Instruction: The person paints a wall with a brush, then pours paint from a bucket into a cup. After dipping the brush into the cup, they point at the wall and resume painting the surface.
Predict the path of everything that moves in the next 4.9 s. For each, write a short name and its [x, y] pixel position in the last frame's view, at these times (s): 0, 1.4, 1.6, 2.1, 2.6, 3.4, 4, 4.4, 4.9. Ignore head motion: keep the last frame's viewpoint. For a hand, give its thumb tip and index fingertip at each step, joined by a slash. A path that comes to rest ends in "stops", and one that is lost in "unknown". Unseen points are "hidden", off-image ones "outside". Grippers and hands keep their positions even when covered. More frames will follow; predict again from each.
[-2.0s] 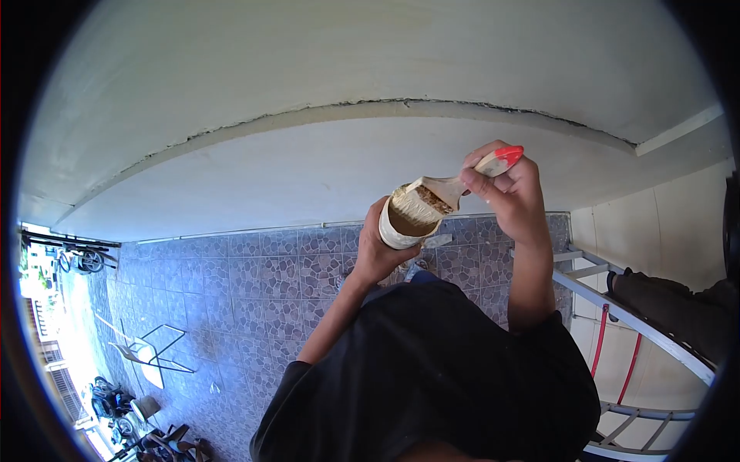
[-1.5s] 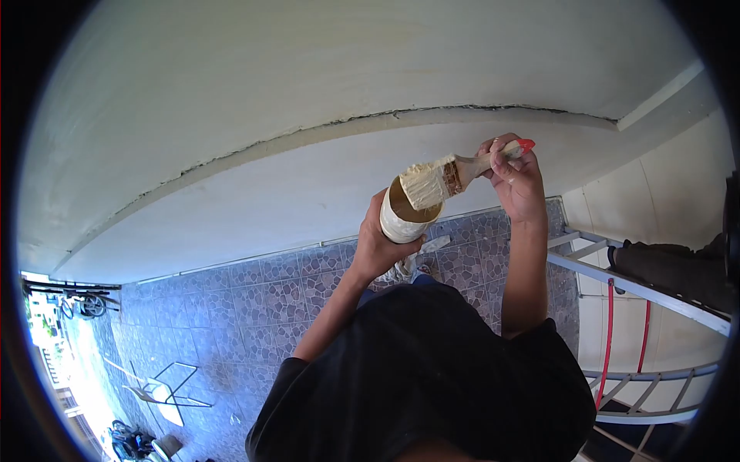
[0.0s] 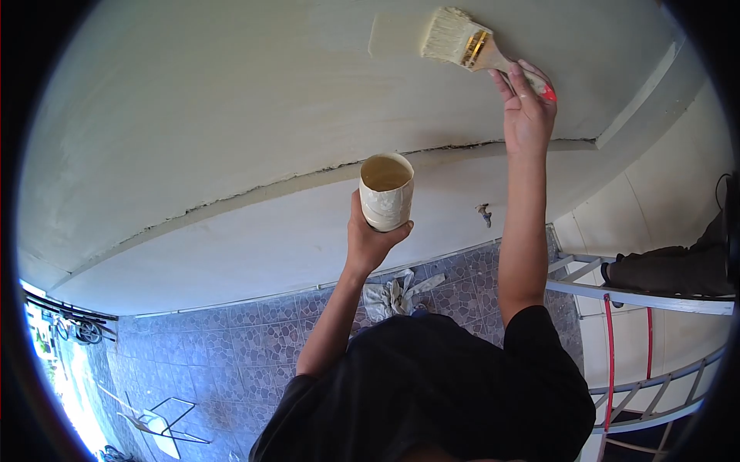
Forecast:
paintbrush with red-tipped handle: [486, 53] [410, 53] [517, 68] [359, 75] [539, 83] [420, 73] [359, 105] [548, 93] [601, 121]
white plastic paint cup: [386, 192] [377, 199] [378, 200] [379, 210] [387, 203] [348, 231] [350, 231] [411, 213] [443, 213]
left hand: [410, 224]/[379, 189] [405, 230]/[372, 198] [407, 231]/[375, 198] [408, 241]/[376, 208] [417, 233]/[384, 202] [376, 258]/[345, 226] [378, 259]/[347, 225] [436, 242]/[408, 209] [466, 242]/[441, 209]
right hand: [517, 71]/[520, 62] [448, 61]/[452, 50] [542, 84]/[545, 78] [402, 74]/[408, 62] [560, 100]/[563, 95] [398, 96]/[404, 77] [374, 129]/[381, 118] [568, 110]/[571, 105] [607, 131]/[610, 131]

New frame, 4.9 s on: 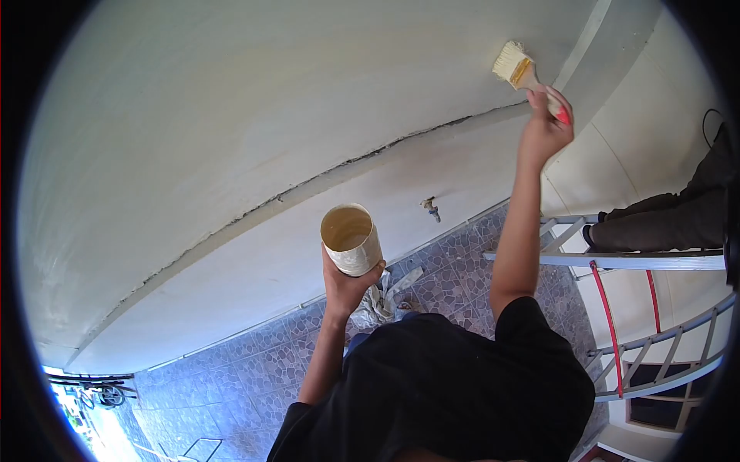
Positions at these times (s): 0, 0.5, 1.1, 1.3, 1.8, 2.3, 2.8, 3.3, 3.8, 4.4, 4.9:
paintbrush with red-tipped handle: [528, 77] [296, 129] [294, 143] [416, 98] [535, 86] [411, 86] [330, 76] [492, 82] [190, 229] [453, 83] [275, 157]
white plastic paint cup: [350, 239] [296, 275] [270, 286] [282, 275] [311, 268] [297, 274] [295, 275] [294, 277] [283, 304] [280, 292] [265, 310]
left hand: [382, 265]/[349, 234] [329, 296]/[295, 268] [302, 304]/[270, 278] [316, 294]/[286, 268] [343, 289]/[319, 262] [328, 295]/[306, 268] [325, 298]/[304, 269] [323, 301]/[298, 272] [310, 315]/[281, 286] [311, 310]/[287, 286] [292, 325]/[269, 304]
right hand: [539, 88]/[543, 87] [294, 160]/[286, 153] [314, 160]/[320, 149] [435, 113]/[443, 105] [540, 88]/[544, 88] [418, 101]/[423, 89] [328, 100]/[317, 83] [480, 84]/[488, 77] [201, 250]/[183, 244] [465, 101]/[469, 92] [278, 182]/[262, 171]

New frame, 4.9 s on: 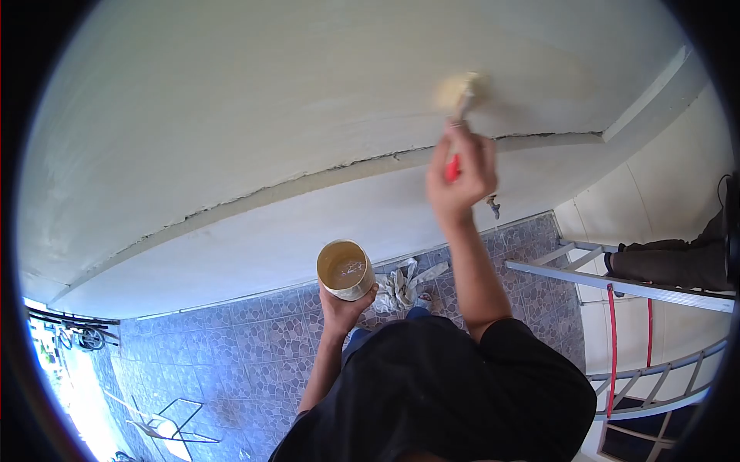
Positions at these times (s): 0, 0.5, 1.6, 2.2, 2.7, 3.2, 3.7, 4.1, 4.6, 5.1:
paintbrush with red-tipped handle: [462, 113] [258, 196] [591, 123] [570, 134] [507, 100] [579, 146] [600, 142] [517, 135] [571, 132] [590, 151]
white plastic paint cup: [346, 270] [296, 285] [391, 259] [383, 260] [379, 260] [384, 259] [395, 260] [395, 262] [395, 265] [405, 257]
left hand: [375, 290]/[350, 264] [332, 298]/[309, 279] [420, 281]/[404, 258] [409, 284]/[396, 260] [410, 283]/[395, 259] [412, 281]/[397, 257] [422, 285]/[407, 259] [425, 285]/[409, 261] [424, 285]/[409, 261] [432, 280]/[417, 254]
right hand: [450, 137]/[450, 121] [280, 214]/[268, 205] [590, 128]/[595, 124] [562, 150]/[570, 144] [487, 121]/[495, 107] [583, 159]/[587, 162] [606, 148]/[600, 145] [516, 143]/[521, 138] [570, 134]/[569, 131] [588, 152]/[585, 148]

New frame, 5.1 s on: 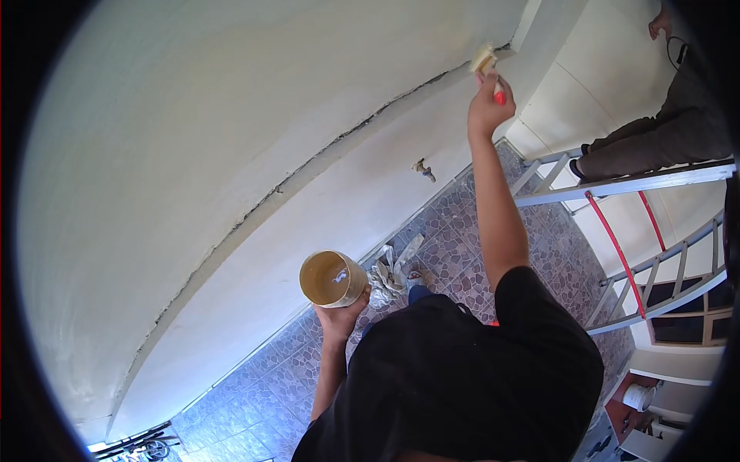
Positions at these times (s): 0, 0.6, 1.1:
paintbrush with red-tipped handle: [490, 73] [474, 78] [370, 133]
right hand: [488, 74]/[483, 72] [477, 83]/[473, 81] [387, 136]/[390, 134]

